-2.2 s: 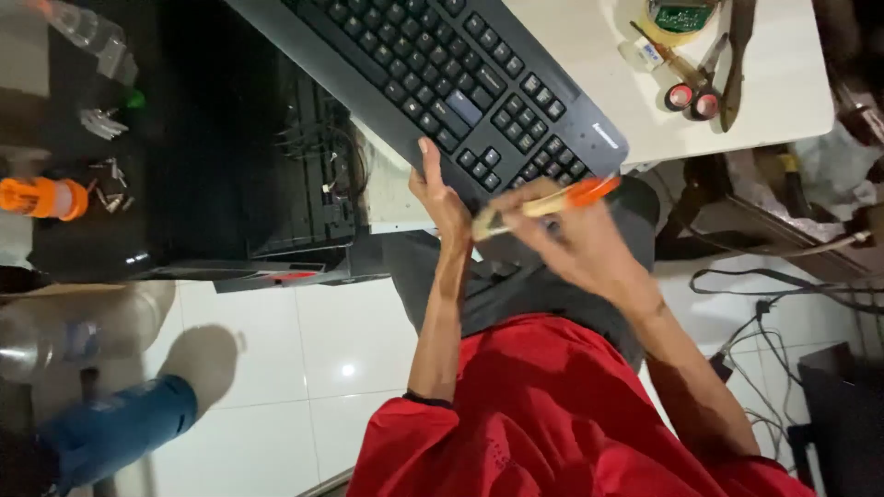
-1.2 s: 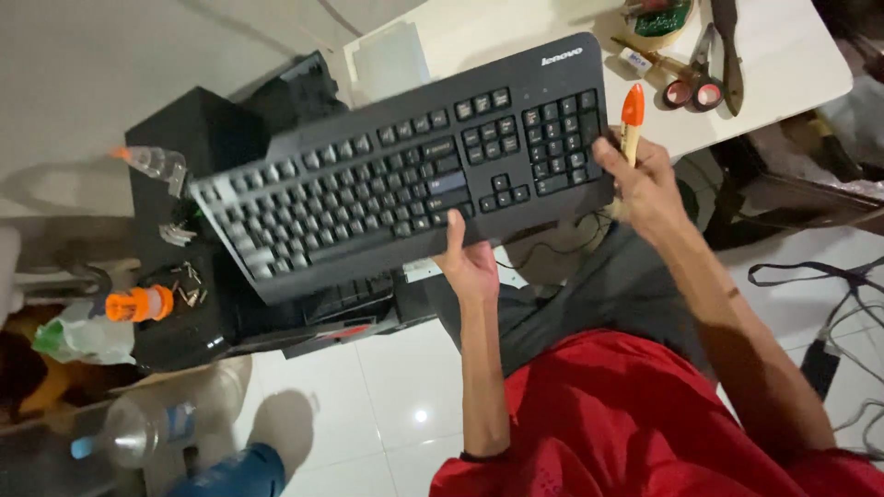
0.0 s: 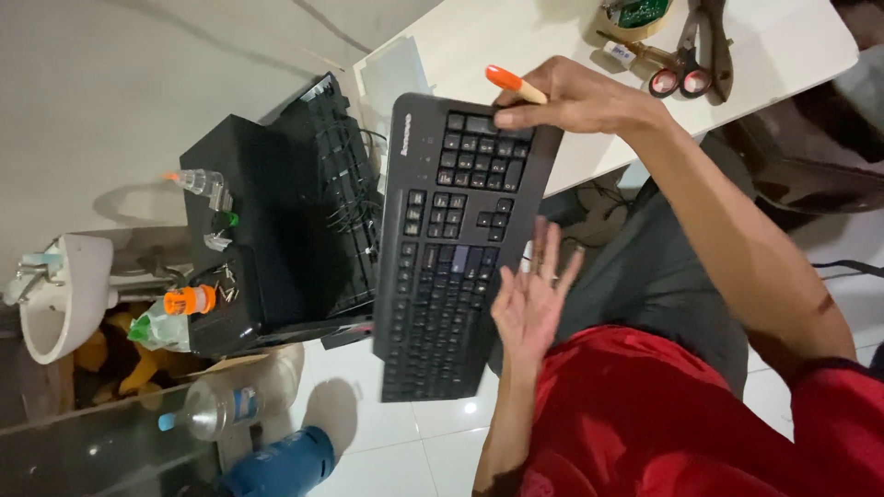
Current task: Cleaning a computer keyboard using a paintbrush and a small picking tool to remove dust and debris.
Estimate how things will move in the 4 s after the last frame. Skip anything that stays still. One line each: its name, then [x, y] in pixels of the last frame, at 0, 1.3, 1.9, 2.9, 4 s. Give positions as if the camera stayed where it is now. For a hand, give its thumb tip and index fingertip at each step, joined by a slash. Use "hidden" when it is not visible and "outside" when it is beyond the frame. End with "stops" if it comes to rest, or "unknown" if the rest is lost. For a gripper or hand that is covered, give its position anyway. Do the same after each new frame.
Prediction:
black Lenovo keyboard: [453, 246] [468, 233] [459, 223] [466, 231] [444, 242]
paintbrush with orange-tipped handle: [536, 95] [566, 95] [485, 107] [554, 54] [525, 83]
left hand: [505, 266]/[530, 227] [433, 201]/[424, 191] [424, 201]/[429, 190] [427, 224]/[428, 220] [418, 234]/[434, 239]
right hand: [501, 123]/[506, 120] [532, 83]/[518, 85] [465, 130]/[468, 121] [528, 87]/[539, 110] [513, 101]/[528, 89]

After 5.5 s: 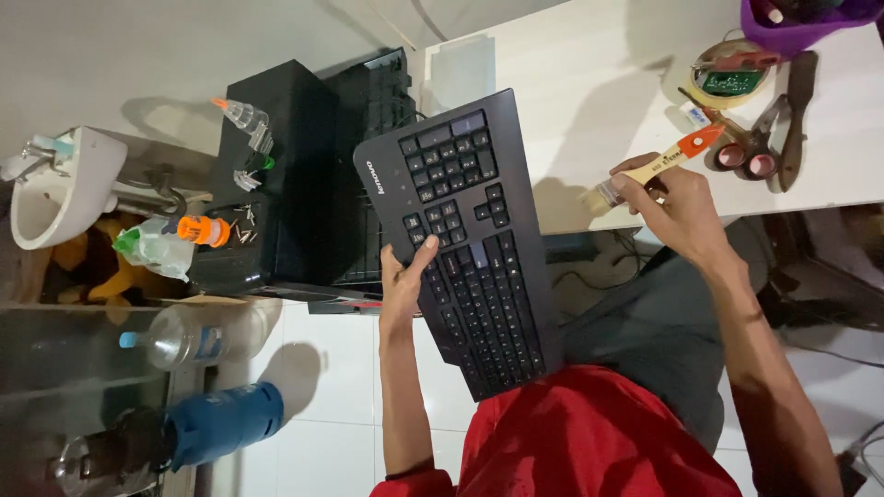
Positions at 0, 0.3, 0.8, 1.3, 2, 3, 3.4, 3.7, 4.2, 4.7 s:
black Lenovo keyboard: [467, 246] [465, 246] [484, 250] [488, 251] [488, 261] [486, 260] [480, 262] [480, 261] [496, 266] [502, 268]
paintbrush with orange-tipped handle: [646, 170] [640, 173] [632, 165] [635, 138] [540, 178] [548, 168] [609, 125] [601, 139] [613, 161] [613, 161]
small wooden-handled picking tool: [721, 121] [721, 121] [721, 121] [721, 121] [721, 121] [721, 121] [721, 121] [721, 121] [721, 121] [688, 118]
left hand: [430, 242]/[432, 237] [429, 245]/[432, 240] [466, 233]/[444, 220] [458, 247]/[449, 224] [464, 237]/[456, 277] [467, 232]/[461, 276] [459, 249]/[448, 292] [460, 255]/[448, 296] [477, 249]/[465, 294] [487, 247]/[475, 290]
right hand: [623, 188]/[619, 188] [614, 191]/[612, 190] [603, 170]/[602, 152] [596, 137]/[594, 120] [529, 183]/[517, 177] [541, 173]/[558, 168] [615, 145]/[623, 127] [609, 153]/[614, 132] [703, 121]/[710, 113] [719, 137]/[721, 119]

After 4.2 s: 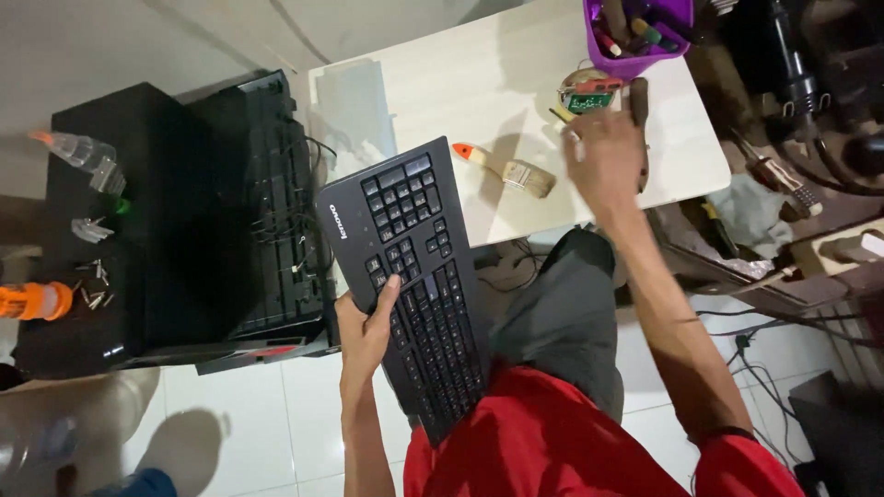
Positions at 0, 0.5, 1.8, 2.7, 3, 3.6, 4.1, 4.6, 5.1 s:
small wooden-handled picking tool: [564, 120] [562, 132] [462, 222] [470, 213] [462, 212] [465, 227] [448, 221] [461, 233] [465, 233]
left hand: [390, 270]/[385, 317] [400, 265]/[394, 311] [397, 267]/[395, 309] [397, 268]/[394, 309] [403, 266]/[397, 308] [403, 267]/[394, 309] [406, 270]/[401, 310] [405, 267]/[406, 309] [409, 270]/[401, 315]
right hand: [566, 132]/[570, 124] [580, 144]/[579, 129] [485, 209]/[477, 205] [477, 210]/[475, 201] [478, 201]/[471, 198] [478, 216]/[476, 212] [467, 204]/[467, 203] [476, 221]/[479, 216] [477, 219]/[478, 218]

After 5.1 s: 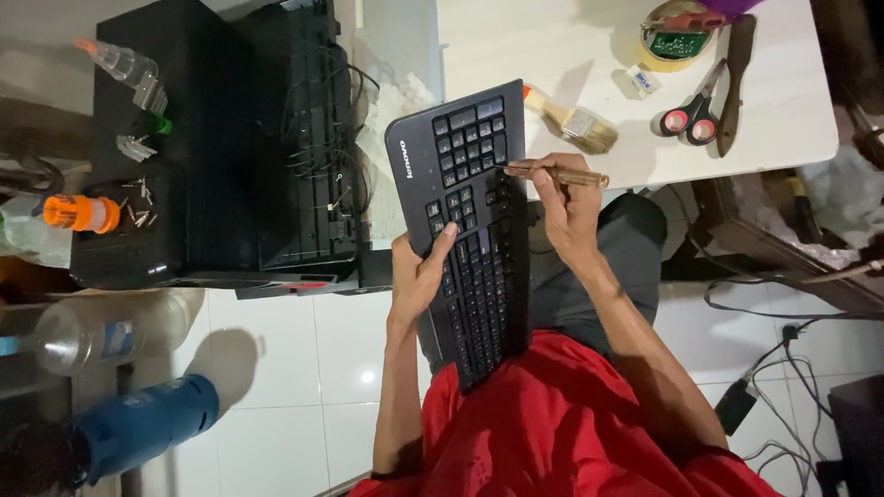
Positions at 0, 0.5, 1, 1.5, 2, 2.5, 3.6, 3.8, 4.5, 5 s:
small wooden-handled picking tool: [555, 174] [554, 139] [555, 123] [559, 169] [553, 179] [551, 178] [550, 148] [550, 161] [540, 164] [511, 126]
right hand: [532, 167]/[532, 165] [523, 141]/[524, 147] [531, 129]/[529, 133] [542, 162]/[549, 176] [534, 172]/[534, 168] [537, 174]/[535, 172] [533, 147]/[527, 148] [537, 159]/[528, 156] [524, 159]/[522, 164] [495, 141]/[498, 140]

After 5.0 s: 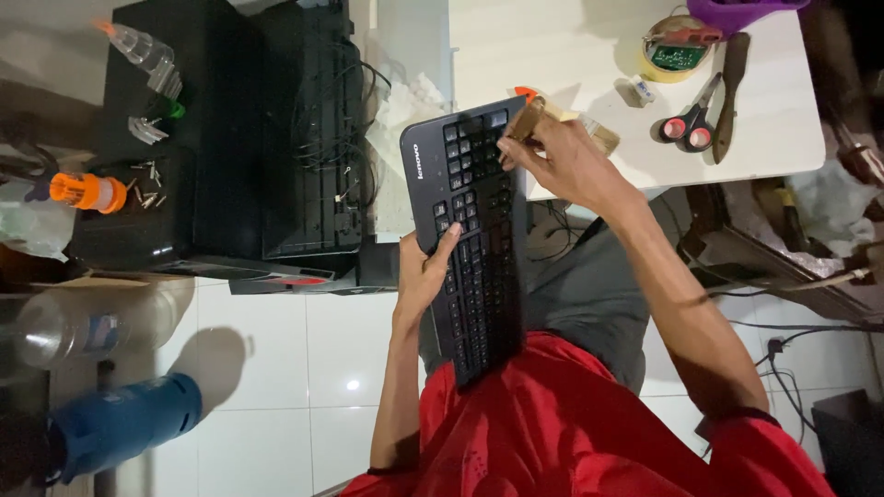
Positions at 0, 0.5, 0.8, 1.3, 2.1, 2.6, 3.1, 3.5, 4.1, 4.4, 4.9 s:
small wooden-handled picking tool: [519, 131] [521, 112] [550, 161] [548, 180] [528, 138] [515, 126] [545, 170] [542, 167] [553, 177] [554, 177] [549, 163]
left hand: [454, 216]/[451, 253] [454, 226]/[453, 241] [452, 211]/[437, 255] [453, 211]/[436, 255] [452, 216]/[440, 259] [450, 228]/[451, 235] [451, 210]/[434, 258] stops
right hand: [504, 144]/[507, 144] [506, 125]/[507, 127] [535, 161]/[531, 157] [529, 178]/[526, 173] [508, 152]/[510, 153] [501, 138]/[507, 139] [525, 170]/[517, 168] [525, 166]/[518, 163] [546, 170]/[539, 169] [546, 169]/[535, 173] [538, 163]/[529, 162]

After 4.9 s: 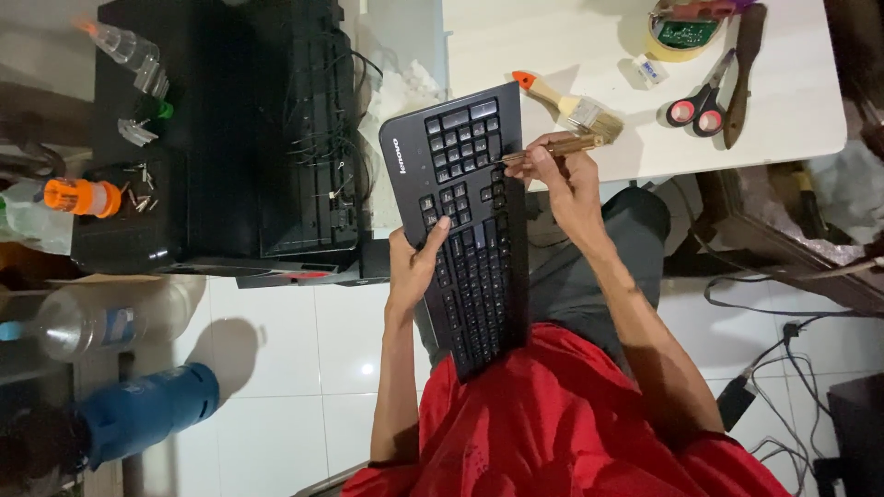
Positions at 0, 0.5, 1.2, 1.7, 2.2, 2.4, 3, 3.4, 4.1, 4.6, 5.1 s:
small wooden-handled picking tool: [550, 149] [542, 179] [556, 163] [548, 153] [558, 161] [553, 161] [556, 165] [549, 180] [556, 171] [548, 185] [545, 153]
right hand: [537, 149]/[528, 148] [518, 173]/[518, 166] [546, 160]/[541, 156] [538, 150]/[529, 150] [549, 155]/[541, 154] [542, 156]/[535, 155] [539, 158]/[533, 156] [533, 177]/[529, 169] [543, 166]/[535, 164] [527, 179]/[527, 172] [518, 157]/[522, 162]

